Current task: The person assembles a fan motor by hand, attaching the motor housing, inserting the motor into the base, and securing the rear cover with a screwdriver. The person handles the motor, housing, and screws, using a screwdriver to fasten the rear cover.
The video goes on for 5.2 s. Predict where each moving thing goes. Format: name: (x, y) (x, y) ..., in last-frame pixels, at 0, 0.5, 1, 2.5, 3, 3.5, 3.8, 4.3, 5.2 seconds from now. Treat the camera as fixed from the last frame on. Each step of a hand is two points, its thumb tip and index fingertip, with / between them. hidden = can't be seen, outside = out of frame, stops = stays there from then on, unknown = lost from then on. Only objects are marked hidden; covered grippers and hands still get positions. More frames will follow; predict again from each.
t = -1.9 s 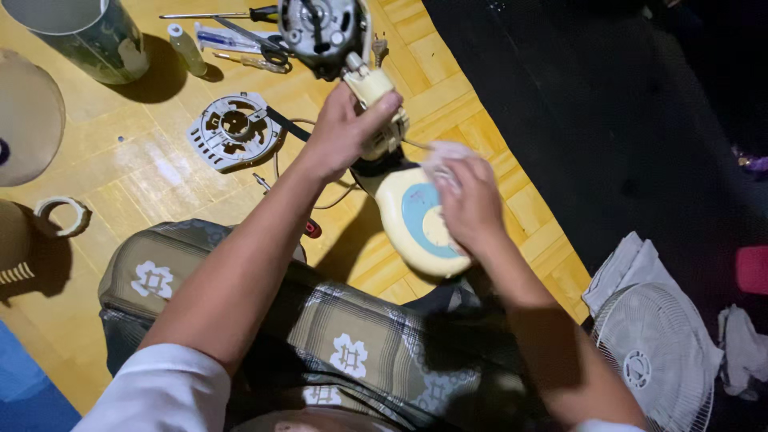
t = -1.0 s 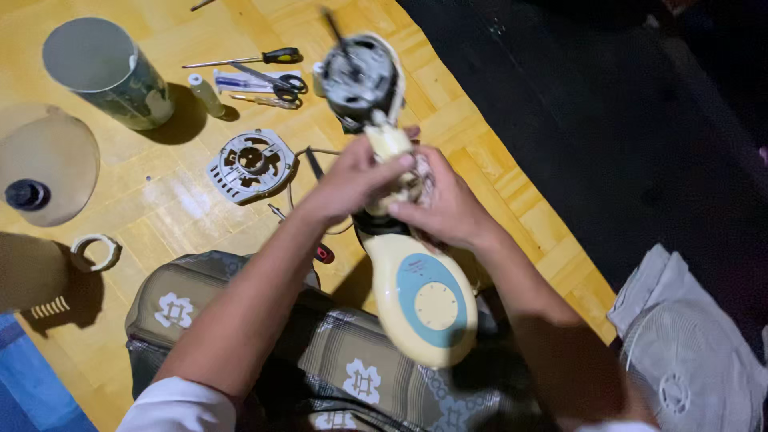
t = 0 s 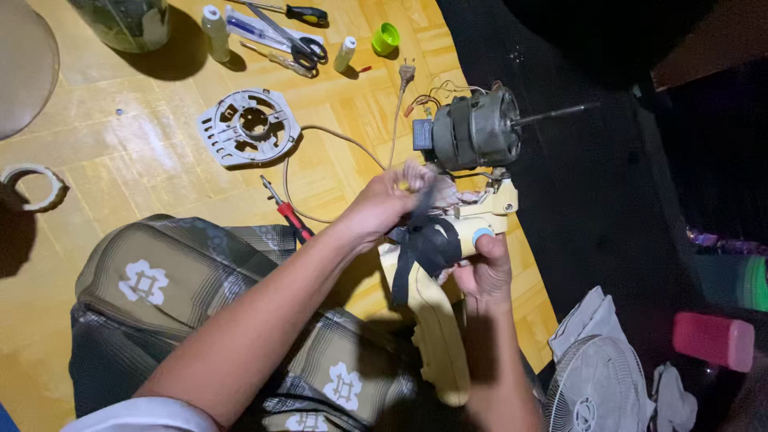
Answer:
cream fan body with motor and cord: (468, 228) (455, 230) (465, 209) (376, 211) (396, 217) (374, 221) (358, 221) (371, 231) (361, 229)
pink checkered cloth: (438, 190) (438, 195) (431, 187) (472, 162) (456, 169) stops
left hand: (438, 187)/(431, 172) (418, 205)/(419, 199) (281, 145)/(337, 158) (391, 223)/(364, 199) (384, 219)/(387, 203) (299, 175)/(300, 167) (302, 179)/(304, 174) (312, 182)/(312, 170) (313, 189)/(309, 174)
right hand: (482, 237)/(468, 194) (469, 241)/(461, 193) (470, 209)/(467, 176) (483, 172)/(508, 159) (398, 196)/(414, 173) (369, 203)/(390, 179) (347, 206)/(366, 190) (360, 219)/(370, 208) (345, 215)/(373, 184)

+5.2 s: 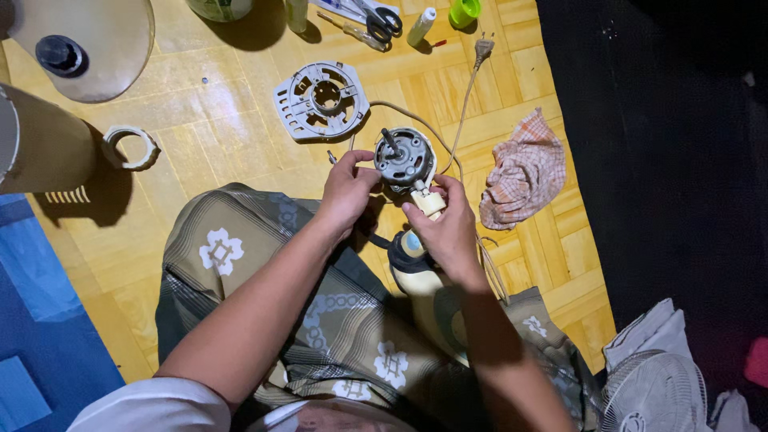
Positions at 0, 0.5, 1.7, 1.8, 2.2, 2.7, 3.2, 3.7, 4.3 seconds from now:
cream fan body with motor and cord: (420, 222) (399, 239) (413, 212) (429, 214) (519, 225) (532, 235) (522, 238) (493, 227) (474, 227)
white cup-shaped motor cover: (41, 142) (41, 142) (290, 72) (322, 83) (408, 121) (434, 137) (432, 149) (433, 152) (436, 159)
left hand: (376, 175)/(373, 159) (305, 139)/(295, 118) (306, 118)/(146, 22) (345, 132)/(217, 36) (436, 162)/(373, 80) (454, 181)/(394, 116) (415, 173)/(417, 87) (447, 201)/(418, 116) (452, 208)/(408, 125)
right hand: (407, 206)/(439, 177) (412, 185)/(435, 162) (408, 188)/(431, 174) (424, 189)/(447, 176) (536, 197)/(552, 184) (558, 204)/(561, 187) (545, 205)/(549, 184) (504, 197)/(515, 180) (474, 202)/(504, 189)

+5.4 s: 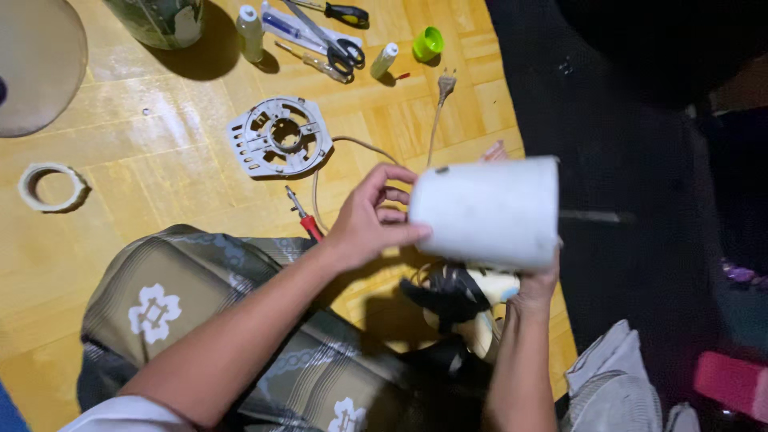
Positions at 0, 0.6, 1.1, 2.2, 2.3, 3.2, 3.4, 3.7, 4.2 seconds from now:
cream fan body with motor and cord: (486, 282) (475, 319) (472, 289) (457, 277) (454, 277) (458, 278) (470, 281) (474, 285) (476, 283)
white cup-shaped motor cover: (486, 214) (510, 252) (444, 229) (412, 217) (411, 217) (416, 221) (424, 229) (429, 233) (428, 235)
left hand: (423, 230)/(416, 178) (442, 239)/(451, 219) (396, 209)/(396, 203) (372, 196)/(376, 198) (372, 196)/(377, 199) (372, 205)/(380, 208) (379, 216)/(385, 218) (384, 225)/(390, 227) (380, 232)/(384, 233)
right hand: (547, 232)/(530, 210) (550, 248)/(536, 218) (507, 254)/(502, 213) (469, 244)/(477, 224) (465, 243)/(475, 224) (478, 236)/(463, 248) (493, 240)/(474, 241) stops

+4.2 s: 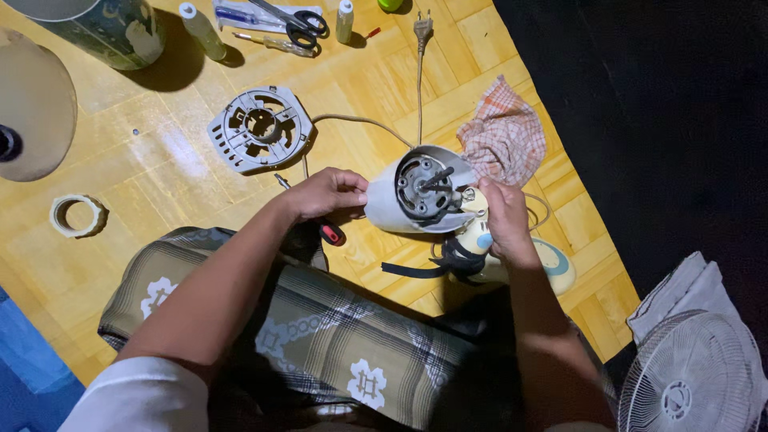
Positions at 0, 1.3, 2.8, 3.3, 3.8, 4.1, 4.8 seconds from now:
cream fan body with motor and cord: (475, 230) (508, 245) (495, 238) (492, 239) (494, 238) (490, 244) (497, 253)
white cup-shaped motor cover: (416, 192) (456, 201) (407, 198) (395, 205) (387, 200) (390, 206) (413, 224)
left hand: (367, 199)/(373, 200) (392, 200)/(396, 181) (404, 253)/(388, 154) (401, 255)/(391, 163) (384, 249)/(381, 162) (386, 252)/(377, 155) (396, 195)/(389, 206)
right hand: (485, 180)/(467, 189) (532, 191)/(507, 190) (537, 202)/(508, 201) (525, 203)/(502, 215) (531, 204)/(513, 204) (491, 218)/(498, 213) (532, 218)/(510, 221)

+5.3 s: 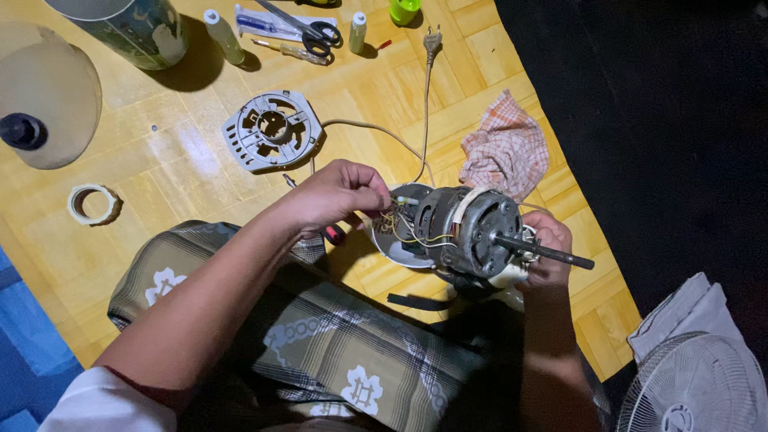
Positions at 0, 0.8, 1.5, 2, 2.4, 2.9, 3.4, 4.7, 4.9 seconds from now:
cream fan body with motor and cord: (498, 264) (499, 269) (494, 268) (493, 268) (500, 264) (486, 258) (481, 254) (541, 272) (551, 270)
white cup-shaped motor cover: (402, 226) (402, 226) (402, 226) (402, 226) (402, 226) (402, 226) (405, 222) (428, 218) (437, 227)
left hand: (384, 204)/(384, 210) (403, 212)/(396, 225) (385, 206)/(381, 221) (369, 183)/(369, 179) (373, 199)/(368, 188) (394, 212)/(385, 205) (369, 234)/(368, 199) (397, 229)/(399, 200) (402, 236)/(404, 212)
right hand: (544, 231)/(516, 229) (524, 235)/(507, 233) (547, 238)/(515, 234) (539, 237)/(512, 234) (543, 237)/(521, 233) (503, 229)/(497, 228) (499, 224)/(493, 227) (573, 251)/(501, 209) (566, 248)/(503, 205)

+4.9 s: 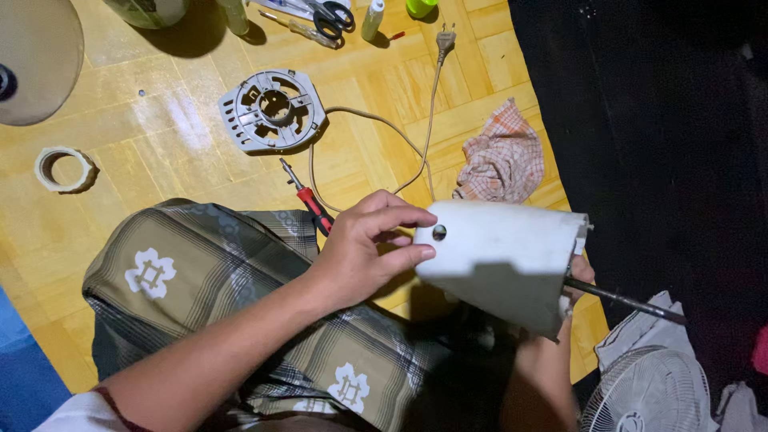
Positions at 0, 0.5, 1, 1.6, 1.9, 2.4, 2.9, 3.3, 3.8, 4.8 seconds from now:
cream fan body with motor and cord: (558, 294) (539, 279) (533, 283) (520, 278) (487, 266) (491, 264) (488, 262) (484, 263) (476, 258) (466, 246)
white cup-shaped motor cover: (498, 262) (490, 262) (492, 274) (483, 270) (447, 252) (449, 240) (444, 232) (437, 226) (396, 199) (376, 207)
left hand: (426, 252)/(430, 227) (418, 233)/(422, 223) (416, 234)/(416, 225) (406, 230)/(407, 224) (384, 219)/(384, 212) (387, 206)/(386, 200) (388, 197)/(395, 184) (383, 169)/(387, 170) (325, 131)/(319, 122) (336, 230)/(321, 207)
right hand: (576, 274)/(514, 224) (548, 266)/(511, 227) (535, 259)/(510, 228) (529, 252)/(505, 229) (518, 248)/(493, 228) (480, 250)/(499, 239) (482, 245)/(507, 239) (517, 239)/(492, 239) (506, 232)/(490, 230) (491, 213)/(482, 217)

